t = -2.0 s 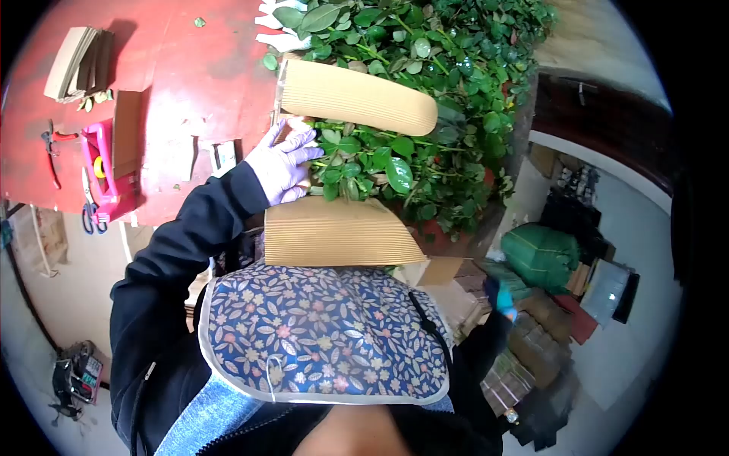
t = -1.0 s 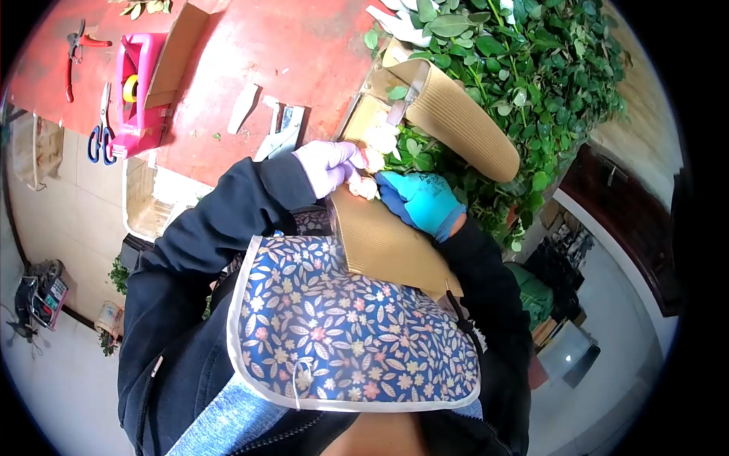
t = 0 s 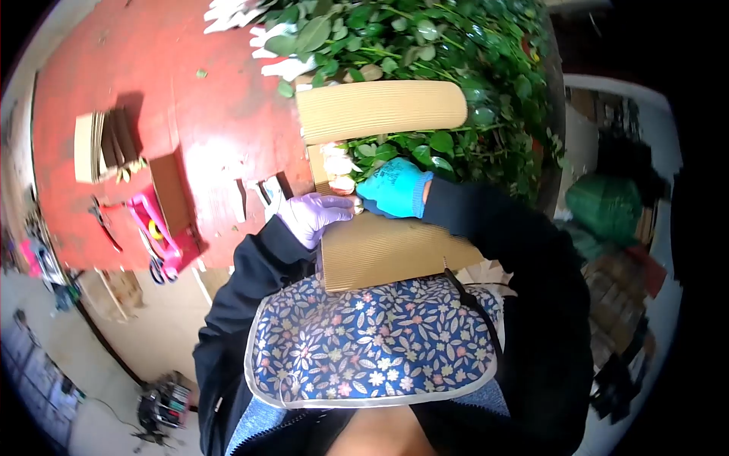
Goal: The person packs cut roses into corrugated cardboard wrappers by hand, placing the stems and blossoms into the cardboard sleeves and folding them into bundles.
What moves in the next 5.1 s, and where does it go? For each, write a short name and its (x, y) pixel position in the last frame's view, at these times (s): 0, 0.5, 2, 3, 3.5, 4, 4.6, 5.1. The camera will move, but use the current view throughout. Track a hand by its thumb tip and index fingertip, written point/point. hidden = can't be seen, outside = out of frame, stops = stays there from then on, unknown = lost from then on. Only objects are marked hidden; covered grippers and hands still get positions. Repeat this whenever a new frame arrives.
pale pink long-stemmed rose: hidden hidden hidden hidden (380, 8) hidden (358, 83) hidden
left hand: (338, 227)/(354, 216) (334, 224)/(347, 213) (335, 202)/(349, 187) (337, 208)/(343, 183) (339, 206)/(340, 183) (330, 203)/(334, 179) (335, 197)/(342, 173) (326, 196)/(333, 170)
right hand: (373, 202)/(378, 199) (362, 190)/(368, 182) (354, 175)/(355, 173) (383, 143)/(369, 123) (370, 19)/(361, 1) unknown

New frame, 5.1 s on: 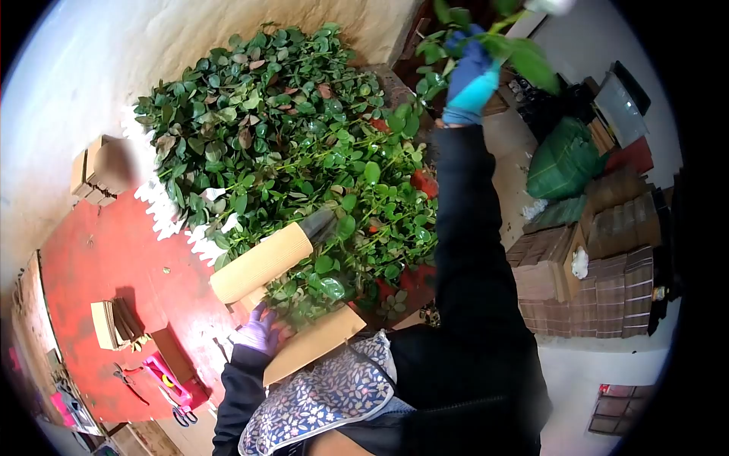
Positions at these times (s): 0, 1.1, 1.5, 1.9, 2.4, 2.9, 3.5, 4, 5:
pale pink long-stemmed rose: (481, 40) (292, 269) (287, 282) (314, 276) (322, 270) (294, 276) (293, 283) (287, 283) (300, 278)
white mesh bud sleeve: (551, 5) (238, 316) (176, 353) stops
left hand: (276, 332)/(273, 313) (209, 342)/(218, 345) (264, 337)/(261, 321) (267, 320)/(263, 305) (269, 317)/(265, 304) (272, 317)/(270, 306) (278, 327)/(271, 309) (275, 326)/(271, 312) (272, 326)/(265, 304)
right hand: (478, 49)/(461, 30) (322, 246)/(300, 248) (313, 268)/(293, 267) (326, 278)/(319, 278) (333, 268)/(326, 271) (315, 268)/(298, 261) (317, 276)/(300, 271) (306, 278)/(295, 272) (319, 267)/(311, 265)

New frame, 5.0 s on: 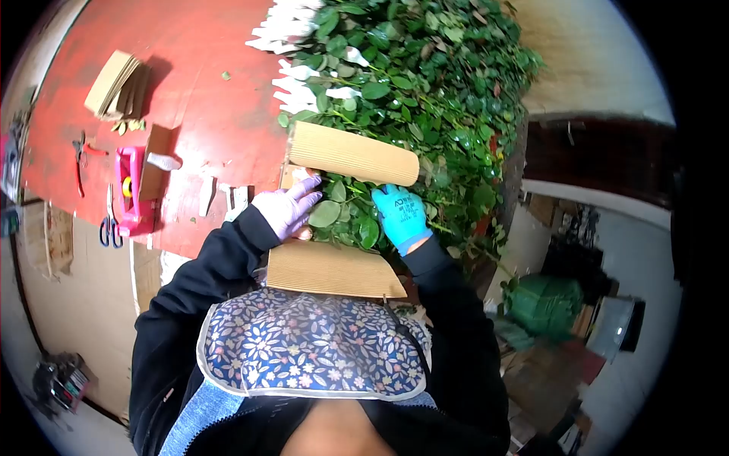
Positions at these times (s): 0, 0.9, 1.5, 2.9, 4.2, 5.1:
pale pink long-stemmed rose: (355, 197) (374, 199) (371, 194) stops
right hand: (384, 206)/(380, 198) (410, 205)/(410, 197) (411, 190)/(411, 189) (450, 206)/(447, 201) (332, 198)/(334, 176) (336, 203)/(341, 186)

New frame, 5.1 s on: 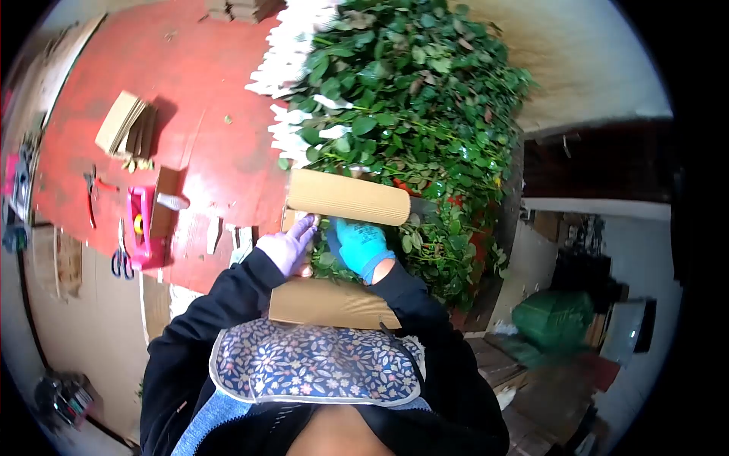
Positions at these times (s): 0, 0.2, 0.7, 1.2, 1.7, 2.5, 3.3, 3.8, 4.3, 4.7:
white mesh bud sleeve: (172, 202) (172, 202) (172, 202) (172, 202) (173, 197) (196, 210) stops
large corrugated cardboard sheet: (347, 197) (347, 197) (370, 177) (347, 282) (323, 257) (323, 281) (323, 285) (332, 281) (327, 288) (333, 288)
small cardboard insert: hidden hidden hidden hidden hidden (162, 178) (286, 238) (268, 239) (285, 236) (300, 230)
left hand: (303, 257)/(313, 225) (305, 261)/(314, 223) (301, 255)/(311, 216) (299, 243)/(306, 222) (204, 211)/(196, 196) (161, 178)/(153, 169) (304, 246)/(295, 235) (290, 264)/(284, 253) (272, 252)/(278, 253) (284, 246)/(285, 250)
right hand: (334, 237)/(339, 222) (370, 239)/(370, 213) (440, 186)/(431, 153) (358, 237)/(346, 218) (328, 262)/(323, 232) (327, 263)/(321, 230) (320, 260)/(310, 233) (313, 262)/(302, 229) (317, 261)/(306, 228) (319, 260)/(309, 229)

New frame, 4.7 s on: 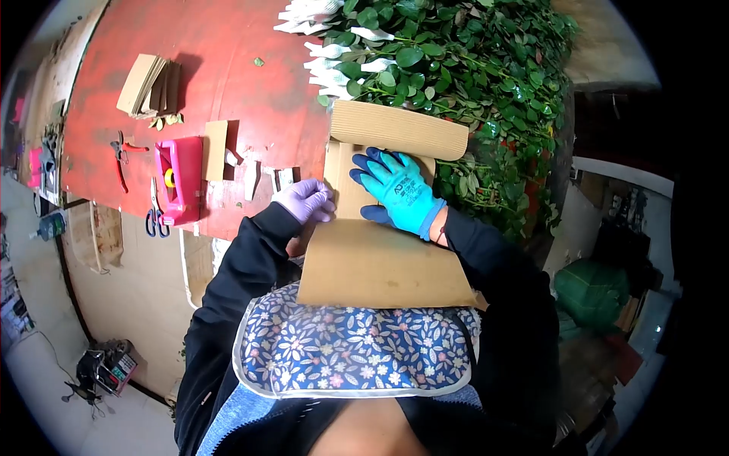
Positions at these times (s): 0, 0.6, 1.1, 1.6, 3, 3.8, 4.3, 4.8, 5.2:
large corrugated cardboard sheet: (383, 243) (377, 244) (383, 231) (385, 210) (395, 233) stops
small cardboard insert: (345, 182) (350, 177) (366, 204) stops
bunch of roses with white mesh sleeves: hidden hidden hidden hidden (508, 84) (498, 71) (563, 67) (549, 57) (492, 53)
left hand: (328, 193)/(330, 198) (343, 203)/(328, 187) (347, 203)/(332, 170) (342, 200)/(329, 159) (354, 225)/(341, 194) stops
right hand: (368, 210)/(357, 174) (370, 209)/(360, 173) (382, 222)/(371, 199) (382, 241)/(386, 234) (490, 88)/(493, 72) (491, 67)/(487, 54) (560, 78)/(565, 64) (537, 76)/(540, 51) (495, 70)/(495, 54)

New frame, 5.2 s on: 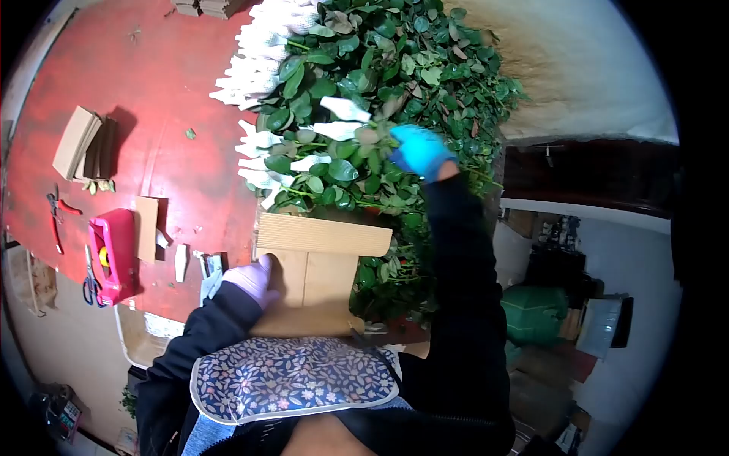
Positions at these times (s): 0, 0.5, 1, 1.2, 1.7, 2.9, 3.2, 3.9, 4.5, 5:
bunch of roses with white mesh sleeves: (390, 137) (387, 164) (431, 153) (530, 159) (428, 148) (363, 141) (457, 192) (341, 284) (347, 279) (322, 282)
left hand: (276, 293)/(263, 266) (272, 293)/(263, 266) (273, 292)/(263, 266) (274, 292)/(262, 264) (241, 279)/(228, 270) (264, 296)/(273, 289) (261, 294)/(270, 287) (269, 295)/(269, 285) (276, 299)/(270, 290) (269, 293)/(268, 259)
right hand: (391, 151)/(392, 137) (397, 173)/(389, 152) (444, 157)/(438, 147) (516, 150)/(511, 141) (441, 154)/(431, 138) (384, 157)/(377, 133) (466, 209)/(466, 197) (356, 300)/(351, 291) (361, 283)/(357, 270) (340, 284)/(328, 270)

